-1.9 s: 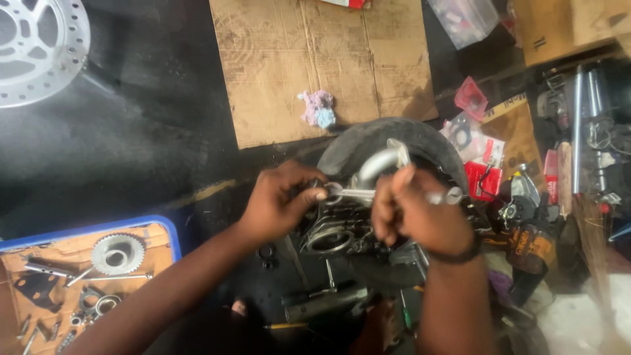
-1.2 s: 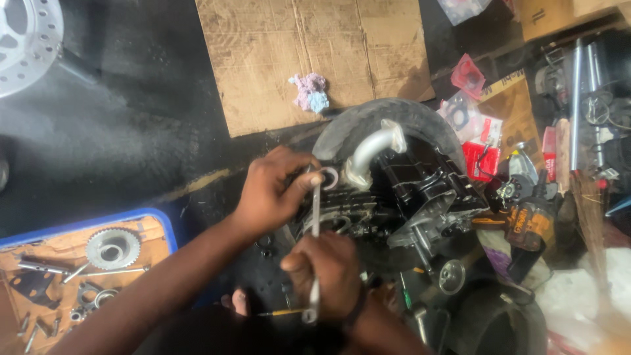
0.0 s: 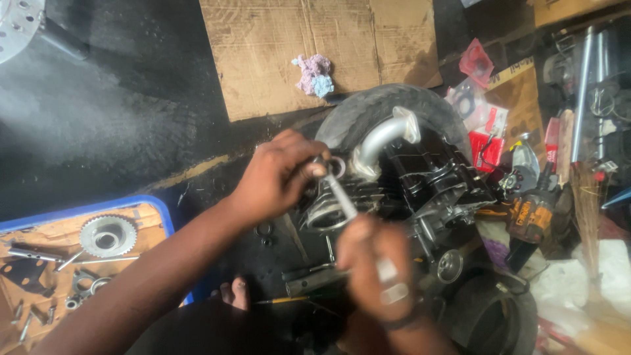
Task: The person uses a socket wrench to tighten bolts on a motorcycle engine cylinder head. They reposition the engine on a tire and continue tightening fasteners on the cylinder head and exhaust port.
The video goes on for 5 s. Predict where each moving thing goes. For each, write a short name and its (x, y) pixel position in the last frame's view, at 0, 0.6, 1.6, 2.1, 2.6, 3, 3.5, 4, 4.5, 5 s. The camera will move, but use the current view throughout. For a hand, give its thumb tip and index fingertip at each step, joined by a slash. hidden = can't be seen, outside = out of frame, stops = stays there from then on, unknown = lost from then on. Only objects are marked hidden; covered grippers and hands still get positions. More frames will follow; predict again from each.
silver socket wrench with ring end: (359, 227) (400, 154) (352, 233) (292, 238) (286, 235) (412, 259) (468, 247) (450, 240) (439, 241) (441, 244)
left hand: (323, 170)/(326, 155) (319, 171)/(325, 154) (321, 172)/(323, 157) (318, 170)/(320, 156) (316, 168)/(323, 154) (315, 178)/(326, 167) (324, 171)/(327, 171) (318, 176)/(334, 175) stops
right hand: (353, 225)/(344, 250) (411, 111)/(407, 177) (338, 251)/(339, 263) (238, 270)/(274, 270) (236, 285)/(276, 275) (359, 331)/(397, 319) (425, 322)/(434, 309) (413, 302)/(427, 303) (417, 322)/(422, 301) (418, 317)/(425, 305)

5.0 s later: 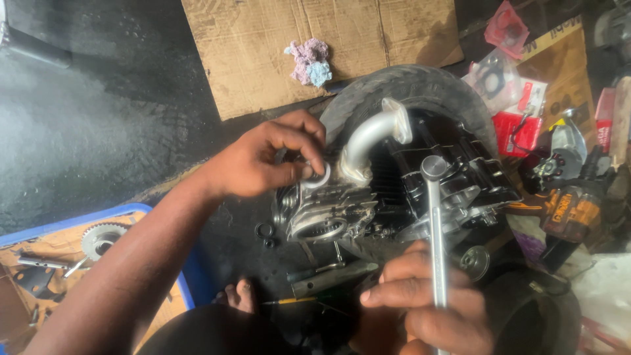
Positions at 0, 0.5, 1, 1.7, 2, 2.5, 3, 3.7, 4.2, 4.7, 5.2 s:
silver socket wrench with ring end: (438, 258) (433, 264) (438, 250) hidden hidden hidden hidden hidden hidden hidden (523, 170)
left hand: (302, 181)/(321, 176) (302, 178)/(320, 175) (304, 178)/(320, 175) (305, 174)/(302, 169) (302, 168)/(302, 165) (305, 168)/(289, 166) (306, 178)/(322, 171) (312, 180)/(329, 174) (313, 179)/(327, 172) (313, 172)/(314, 165) (323, 171)/(320, 167)
right hand: (402, 350)/(421, 327) (391, 347)/(424, 332) (375, 302)/(411, 315) (448, 222)/(460, 216) (447, 218)/(458, 214) (452, 218)/(463, 216) (450, 223)/(459, 222) (454, 229)/(460, 229) (453, 218)/(459, 218) (438, 192)/(446, 190) (471, 208)/(455, 202)

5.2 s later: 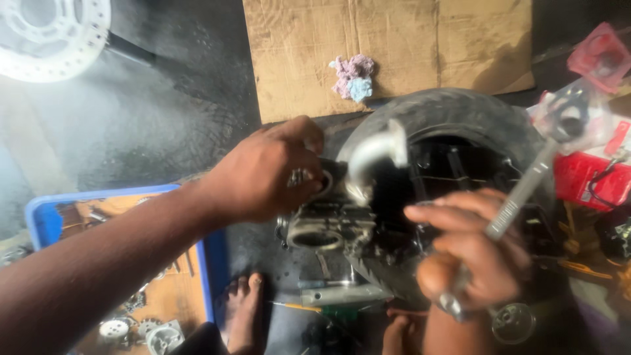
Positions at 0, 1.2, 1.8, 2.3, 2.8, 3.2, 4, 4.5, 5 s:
silver socket wrench with ring end: (508, 212) (490, 224) (490, 226) (493, 227) (491, 234) (487, 232) (490, 239) (356, 304) (348, 219)
left hand: (314, 184)/(313, 180) (308, 173)/(307, 174) (309, 173)/(306, 176) (310, 172)/(306, 177) (312, 175)/(305, 178) (310, 173)/(305, 177) (312, 174)/(305, 177) (298, 175)/(323, 152) (313, 150)/(320, 148)
right hand: (430, 244)/(436, 237) (386, 247)/(412, 232) (383, 249)/(410, 234) (384, 252)/(412, 237) (383, 259)/(410, 237) (384, 262)/(410, 240) (383, 273)/(408, 242) outside/(381, 351) (410, 279)/(395, 257)

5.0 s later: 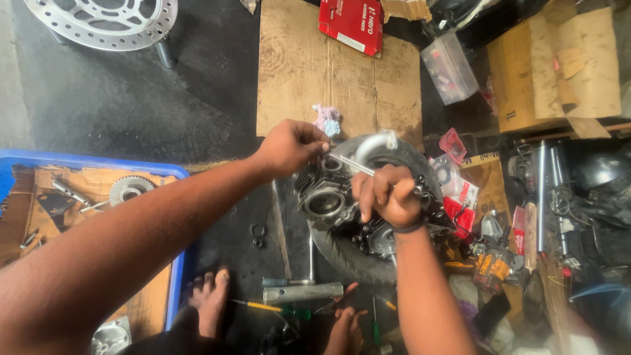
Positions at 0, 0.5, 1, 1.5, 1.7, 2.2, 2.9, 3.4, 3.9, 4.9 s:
silver socket wrench with ring end: (369, 172) (374, 166) (373, 155) (372, 161) (374, 162) (366, 179) (335, 200) (380, 162) (381, 158) (380, 154)
left hand: (326, 146)/(327, 147) (324, 146)/(319, 149) (324, 148)/(314, 151) (327, 149)/(312, 155) (328, 148)/(323, 151) (320, 150)/(327, 161) (320, 151)/(325, 158) (321, 154)/(323, 153) (322, 150)/(323, 151) (322, 159)/(322, 145)
right hand: (414, 188)/(387, 203) (425, 161)/(394, 192) (413, 135)/(387, 176) (395, 128)/(379, 169) (399, 135)/(380, 173) (389, 160)/(370, 186) (329, 205)/(326, 217) (410, 137)/(402, 156) (423, 120)/(396, 140) (429, 115)/(407, 142)

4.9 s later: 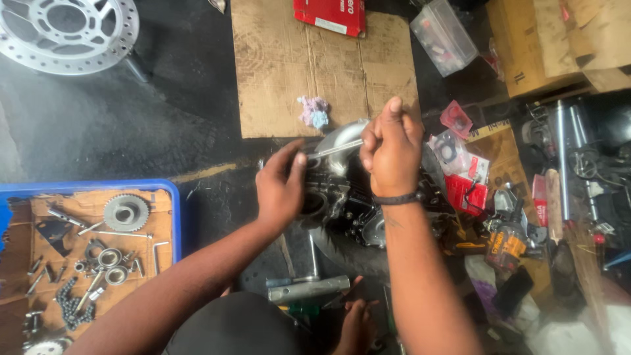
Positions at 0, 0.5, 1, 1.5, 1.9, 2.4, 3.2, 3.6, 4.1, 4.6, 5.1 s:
silver socket wrench with ring end: (355, 144) (350, 151) (342, 168) (312, 203) (316, 192) (357, 142) (341, 181) (351, 151) (547, 269) (543, 291) (553, 286)
left hand: (302, 154)/(300, 139) (295, 155)/(299, 140) (294, 156)/(298, 143) (293, 155)/(296, 142) (300, 151)/(303, 137) (298, 153)/(301, 140) (295, 154)/(298, 141) (292, 139)/(301, 124) (308, 163)/(311, 163) (304, 162)/(307, 155) (299, 153)/(296, 149)
right hand: (399, 98)/(382, 128) (395, 114)/(376, 147) (380, 148)/(359, 173) (313, 218)/(305, 229) (319, 204)/(319, 224) (394, 87)/(387, 117) (369, 177)/(351, 200) (394, 135)/(363, 169) outside/(586, 309) (619, 309)/(568, 327) outside/(581, 327)

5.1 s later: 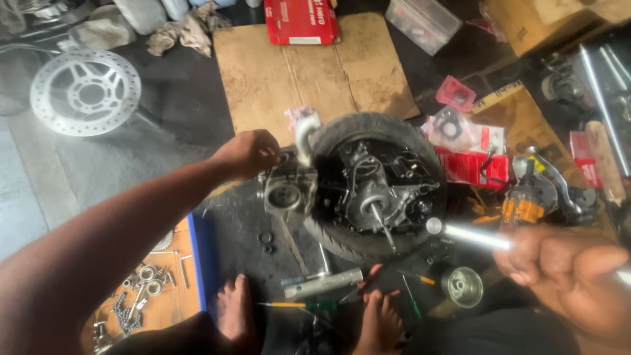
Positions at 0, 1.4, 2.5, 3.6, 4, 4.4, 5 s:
silver socket wrench with ring end: (523, 248) (502, 243) (504, 250) (445, 258) (277, 304) (279, 277) (277, 300)
left hand: (276, 161)/(275, 158) (281, 168)/(284, 169) (282, 169)/(284, 170) (262, 214)/(266, 212) (265, 247)/(276, 256) (266, 228)/(271, 228) (273, 253)/(280, 252)
right hand: (611, 257)/(566, 290) (550, 241)/(534, 274) (559, 254)/(541, 283) (470, 298)/(476, 286) (256, 346)/(268, 331) (276, 275)/(276, 250) (406, 221)/(402, 228)

